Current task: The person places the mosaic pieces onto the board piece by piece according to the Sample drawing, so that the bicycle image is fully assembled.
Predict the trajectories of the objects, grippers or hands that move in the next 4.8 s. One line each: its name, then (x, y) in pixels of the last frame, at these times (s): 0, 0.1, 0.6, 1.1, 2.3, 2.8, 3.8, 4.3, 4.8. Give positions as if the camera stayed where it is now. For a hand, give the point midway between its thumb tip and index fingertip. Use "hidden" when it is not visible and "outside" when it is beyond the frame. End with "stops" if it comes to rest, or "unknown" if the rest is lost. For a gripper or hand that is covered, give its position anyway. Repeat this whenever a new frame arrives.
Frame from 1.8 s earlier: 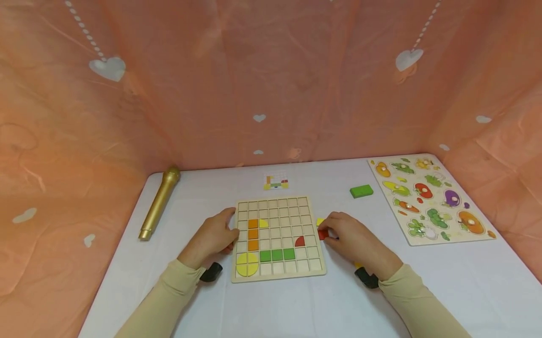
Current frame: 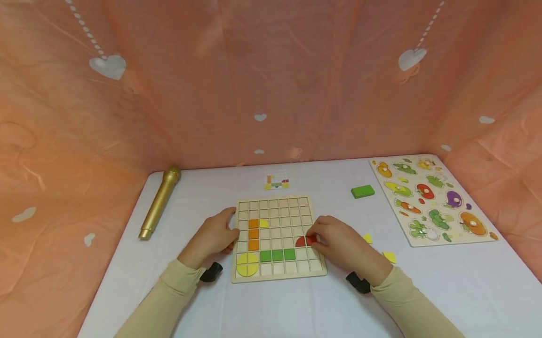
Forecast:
yellow quarter-circle tile: (360, 266) (360, 266) (360, 266) (360, 266) (360, 266) (359, 267) (341, 259) (306, 253) (302, 254)
right hand: (307, 243) (307, 243) (306, 243) (309, 242) (361, 260) (354, 268) (337, 263) (304, 256) (299, 257)

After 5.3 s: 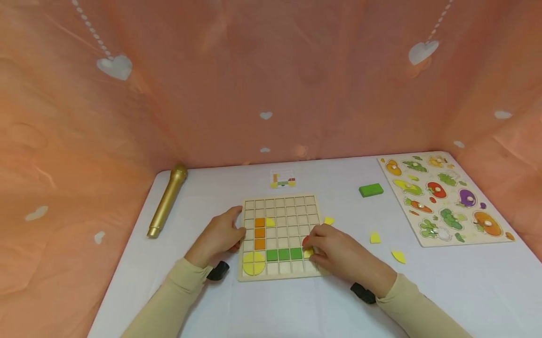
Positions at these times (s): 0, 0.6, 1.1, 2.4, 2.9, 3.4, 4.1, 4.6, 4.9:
yellow quarter-circle tile: (399, 256) (399, 256) (399, 256) (404, 260) (401, 254) (400, 247) (385, 233) (338, 239) (323, 250)
right hand: (303, 256) (305, 258) (305, 258) (387, 265) (396, 271) (400, 259) (379, 237) (335, 240) (321, 250)

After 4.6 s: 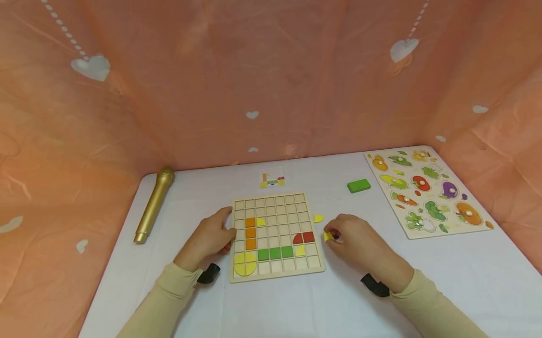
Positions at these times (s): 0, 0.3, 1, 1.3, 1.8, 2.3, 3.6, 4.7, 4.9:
yellow quarter-circle tile: (328, 237) (314, 248) stops
right hand: (325, 237) (312, 248) (308, 249) (307, 249) (306, 250) (305, 250) (315, 221) (323, 225) (321, 230)

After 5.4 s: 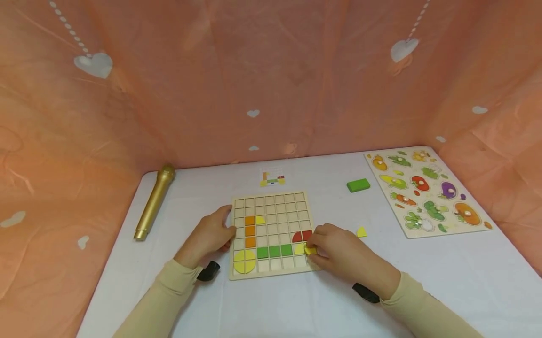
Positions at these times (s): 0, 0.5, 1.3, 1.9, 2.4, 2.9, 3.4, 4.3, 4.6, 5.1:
yellow quarter-circle tile: (310, 251) (301, 259) stops
yellow quarter-circle tile: (362, 232) (362, 232) (362, 232) (362, 232) (362, 232) (362, 232) (350, 236) (339, 247) (322, 256) (313, 261)
right hand: (307, 254) (297, 264) (298, 262) (315, 255) (356, 244) (371, 245) (348, 239) (332, 250) (316, 259) (308, 264)

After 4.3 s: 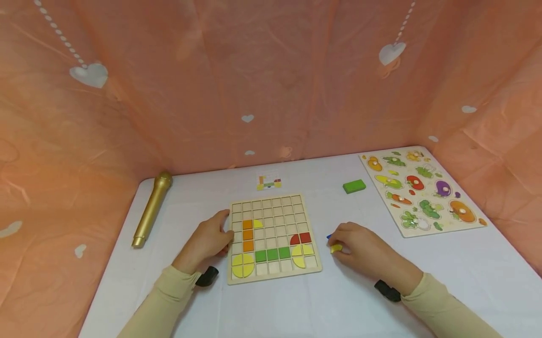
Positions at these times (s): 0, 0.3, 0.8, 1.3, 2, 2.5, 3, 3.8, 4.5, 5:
yellow quarter-circle tile: (336, 248) (319, 257) (311, 263) stops
blue semicircle tile: (329, 237) (329, 237) (329, 237) (329, 237) hidden hidden hidden (331, 237) (326, 238) (296, 246)
right hand: (329, 251) (314, 260) (306, 266) (307, 264) (306, 262) (295, 259) (299, 257) (328, 242) (323, 242) (296, 249)

